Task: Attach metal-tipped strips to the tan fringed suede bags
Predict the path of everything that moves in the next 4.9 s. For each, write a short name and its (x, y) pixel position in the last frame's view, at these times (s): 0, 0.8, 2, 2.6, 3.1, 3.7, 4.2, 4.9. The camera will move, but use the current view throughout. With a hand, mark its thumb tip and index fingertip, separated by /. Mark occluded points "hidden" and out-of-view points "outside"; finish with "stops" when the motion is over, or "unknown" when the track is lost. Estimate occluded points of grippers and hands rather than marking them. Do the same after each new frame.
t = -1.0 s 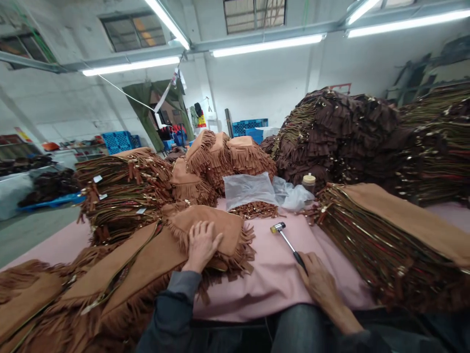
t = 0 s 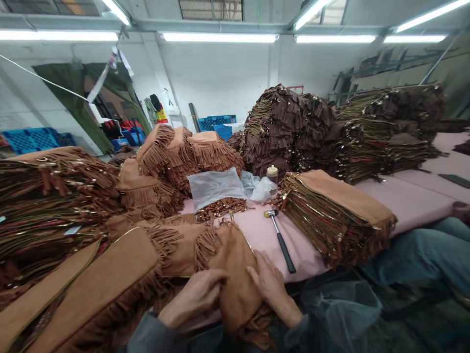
tan fringed suede bag: (238, 280) (219, 295) (232, 277) (233, 290) (232, 294) (231, 298) stops
metal-tipped suede strip: hidden hidden hidden (249, 217) (249, 222) (248, 225) (248, 227) (251, 224)
left hand: (220, 278)/(231, 272) (239, 236)/(242, 241) (239, 233)/(237, 235) (242, 234)/(238, 241) stops
right hand: (253, 266)/(253, 251) (224, 322)/(218, 322) (243, 207)/(244, 208) (248, 218)/(249, 217) (247, 225)/(247, 223) (247, 227)/(246, 226) (247, 226)/(246, 225) (249, 224)/(249, 224)

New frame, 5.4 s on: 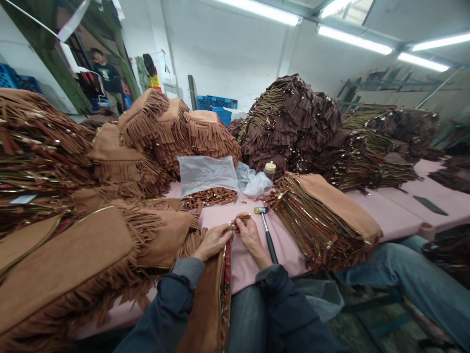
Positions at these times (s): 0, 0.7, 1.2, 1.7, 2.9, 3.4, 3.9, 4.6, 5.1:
tan fringed suede bag: (209, 299) (210, 296) (209, 297) (209, 296) (209, 294) (208, 296) (209, 297) (211, 292) (217, 289)
metal-tipped suede strip: (239, 220) (242, 217) (242, 221) (240, 223) (241, 220) (235, 224) (229, 230) (236, 226) (245, 232)
left hand: (231, 233)/(229, 238) (231, 227)/(231, 233) (234, 229)/(234, 226) (232, 230)/(229, 234) (232, 228)/(234, 233) (232, 230)/(236, 233) (232, 238)/(235, 233) (235, 231)/(234, 231) (244, 237)/(246, 235)
right hand: (238, 219)/(238, 218) (236, 221)/(237, 218) (239, 222)/(235, 223) (238, 223)/(234, 224) (240, 221)/(237, 219) (236, 228)/(230, 225) (236, 237)/(224, 230) (238, 229)/(234, 227) (249, 230)/(245, 230)

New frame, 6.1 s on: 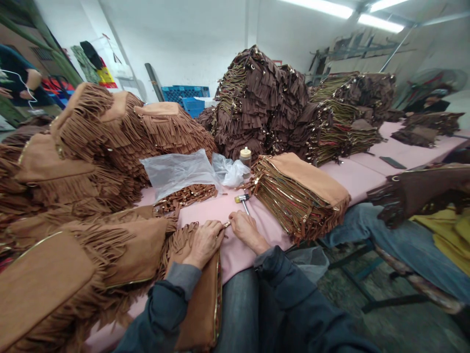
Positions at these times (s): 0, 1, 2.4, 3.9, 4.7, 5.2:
tan fringed suede bag: (200, 288) (194, 297) (200, 288) (273, 200) stops
tan fringed suede bag: (44, 287) (44, 287) (44, 287) outside (205, 294) (199, 332)
small black-handled mallet: (250, 218) (253, 234) (258, 228) stops
left hand: (223, 232)/(223, 234) (223, 232)/(223, 233) (212, 226)/(210, 225) (53, 317)/(53, 308) (151, 339)/(152, 333) (145, 320)/(154, 315)
right hand: (235, 220)/(233, 218) (249, 234)/(242, 222) (206, 274)/(203, 258) (255, 228)/(253, 219) (237, 267)/(233, 251) (228, 325)/(217, 311)

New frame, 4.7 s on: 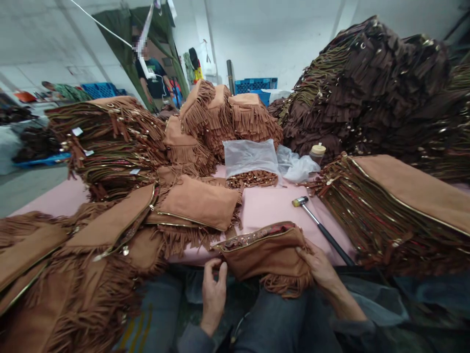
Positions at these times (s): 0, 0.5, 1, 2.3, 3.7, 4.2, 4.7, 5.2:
tan fringed suede bag: (264, 256) (276, 276) (266, 241) (257, 258) stops
left hand: (226, 264)/(224, 261) (230, 248)/(231, 249) (262, 193)/(262, 196) (275, 208)/(275, 210) (270, 210)/(271, 204) stops
right hand: (299, 248)/(293, 233) (298, 284)/(282, 271) (262, 301)/(252, 290) (278, 203)/(276, 205) (276, 204)/(275, 207) (278, 204)/(277, 207) (279, 203)/(277, 206) (281, 200)/(280, 203)

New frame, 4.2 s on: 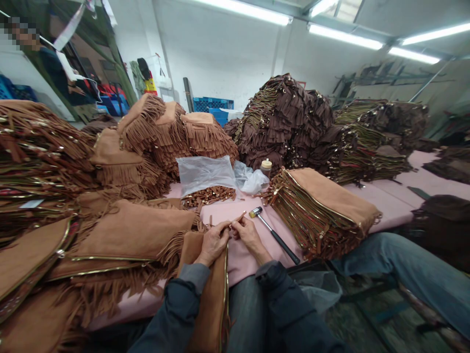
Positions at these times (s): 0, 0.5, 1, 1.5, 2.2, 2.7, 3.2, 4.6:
tan fringed suede bag: (208, 291) (208, 291) (208, 291) (208, 290) (209, 288) (211, 278) (215, 277) (246, 245)
small black-handled mallet: (273, 232) (273, 232) (273, 232) (273, 232) (273, 232) (272, 229) (261, 232) (265, 239)
metal-tipped suede strip: (239, 219) (239, 218) (241, 216) (238, 218) (229, 226) (233, 227) (234, 226) hidden
left hand: (228, 230)/(231, 224) (230, 230)/(231, 225) (227, 229)/(228, 225) (228, 230)/(228, 226) (231, 232)/(232, 227) (231, 230)/(231, 230) (232, 230)/(231, 231) (216, 217)/(210, 207)
right hand: (234, 222)/(234, 225) (234, 221)/(234, 224) (236, 217)/(236, 221) (232, 220)/(233, 224) (233, 227)/(231, 224) (260, 221)/(261, 217) (256, 227)/(252, 224) (253, 239)/(245, 221)

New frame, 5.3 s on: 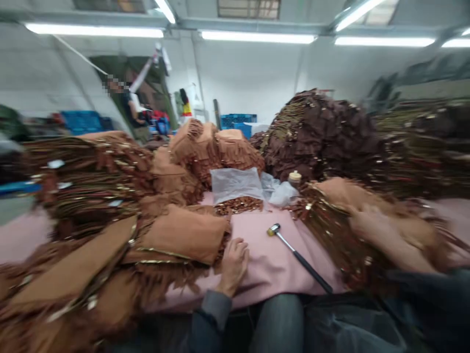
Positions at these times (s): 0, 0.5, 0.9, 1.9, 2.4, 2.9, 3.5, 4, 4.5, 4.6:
tan fringed suede bag: (182, 236) (186, 242) (204, 235) (228, 286) (214, 245) (243, 283) (241, 286) (237, 272) (237, 272) (237, 277)
left hand: (241, 251)/(245, 246) (150, 245)/(133, 243) (175, 234)/(160, 229) (244, 244)/(238, 241) (174, 232)/(169, 232) (251, 268)/(250, 267) (246, 227)/(245, 226) (239, 225)/(240, 226) stops

